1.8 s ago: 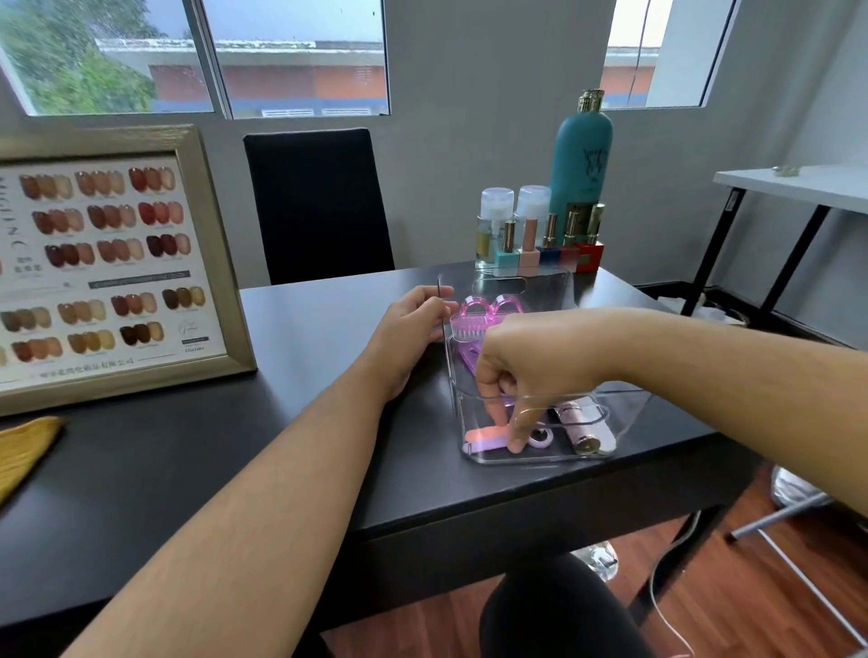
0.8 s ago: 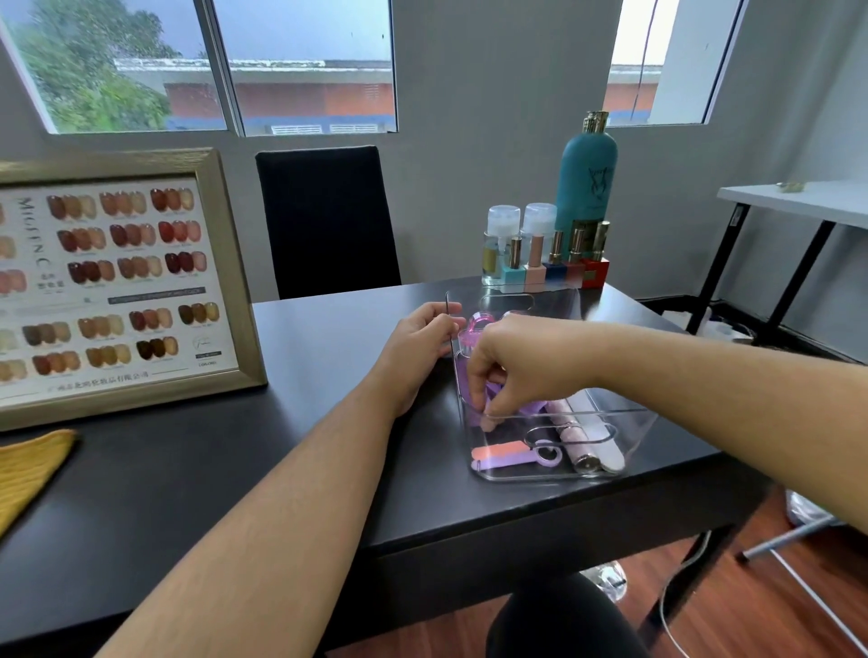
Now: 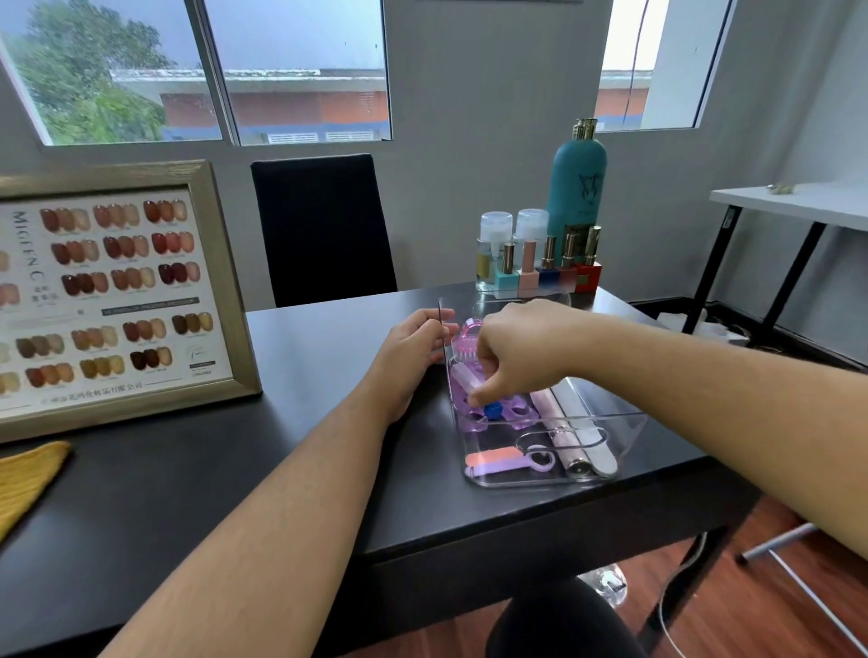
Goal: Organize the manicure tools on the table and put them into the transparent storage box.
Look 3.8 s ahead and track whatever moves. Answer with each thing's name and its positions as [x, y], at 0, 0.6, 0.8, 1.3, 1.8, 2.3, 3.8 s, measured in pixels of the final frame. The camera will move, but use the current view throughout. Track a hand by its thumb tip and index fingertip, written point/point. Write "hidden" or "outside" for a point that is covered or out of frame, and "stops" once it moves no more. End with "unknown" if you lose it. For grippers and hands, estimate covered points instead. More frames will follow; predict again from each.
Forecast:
transparent storage box: [538, 400] [539, 399] [537, 396] [538, 397] [540, 399] [552, 405] [556, 401]
small tube with blue cap: [477, 389] [495, 371] [543, 343] [564, 372] stops
right hand: [458, 401]/[500, 380] [484, 374]/[526, 371] [527, 345]/[570, 345] [516, 398]/[508, 378] [518, 426]/[504, 398] [510, 433]/[512, 406] [562, 397]/[533, 345]

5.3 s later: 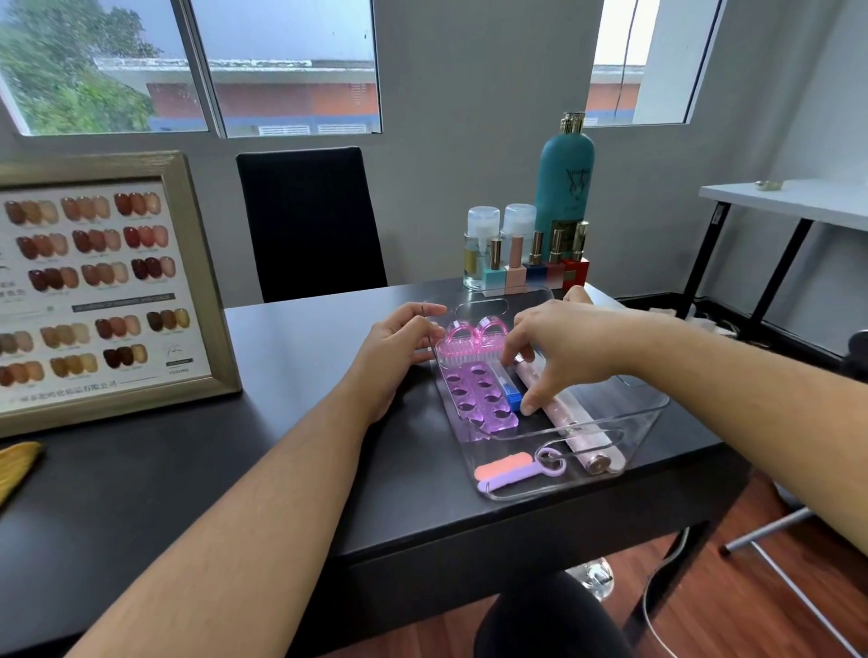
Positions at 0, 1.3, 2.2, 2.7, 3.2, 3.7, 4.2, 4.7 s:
transparent storage box: [542, 397] [534, 397] [536, 397] [537, 398] [536, 398] [536, 399] [534, 402] [570, 390]
orange and lilac ring-handled tool: [515, 469] [505, 454] [503, 450] [515, 446] stops
pale pink nail drill pen: [560, 415] [560, 415] [560, 415] [560, 415] [547, 401] [555, 396] stops
left hand: [429, 326]/[450, 313] [430, 326]/[450, 312] [429, 325]/[449, 311] [432, 326]/[451, 312] [430, 323]/[451, 312] [430, 324]/[449, 309] [466, 431]/[430, 360] [547, 458]/[487, 357]
right hand: [507, 408]/[498, 366] [504, 469]/[507, 437] [497, 459]/[512, 427] [532, 396]/[559, 379] [518, 400]/[542, 382] [513, 366]/[550, 357] [641, 415]/[609, 334] [649, 442]/[635, 365]

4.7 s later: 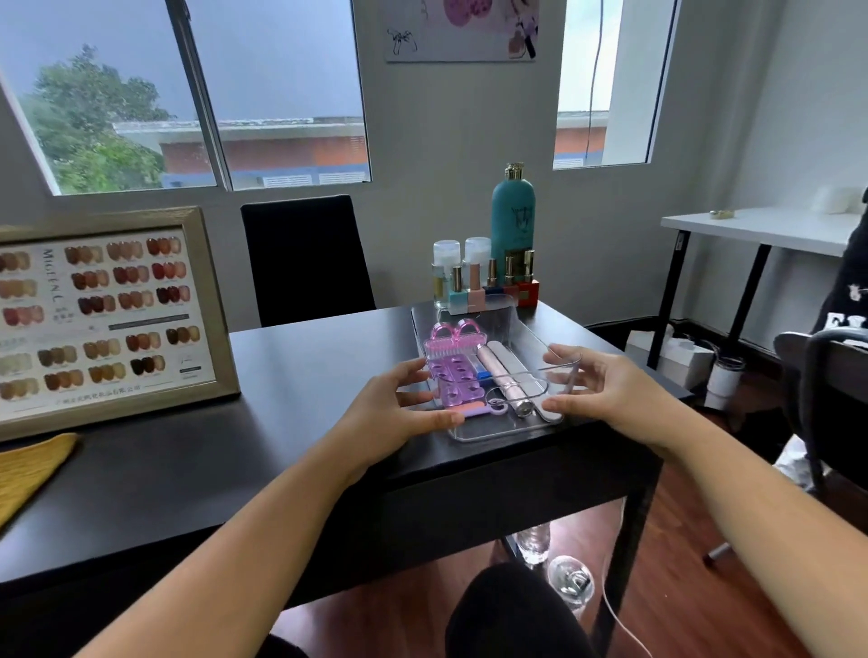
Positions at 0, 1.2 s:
transparent storage box: [491, 374] [536, 320]
left hand: [466, 421]/[434, 356] [536, 341]/[497, 310]
right hand: [548, 409]/[543, 354] [584, 344]/[580, 307]

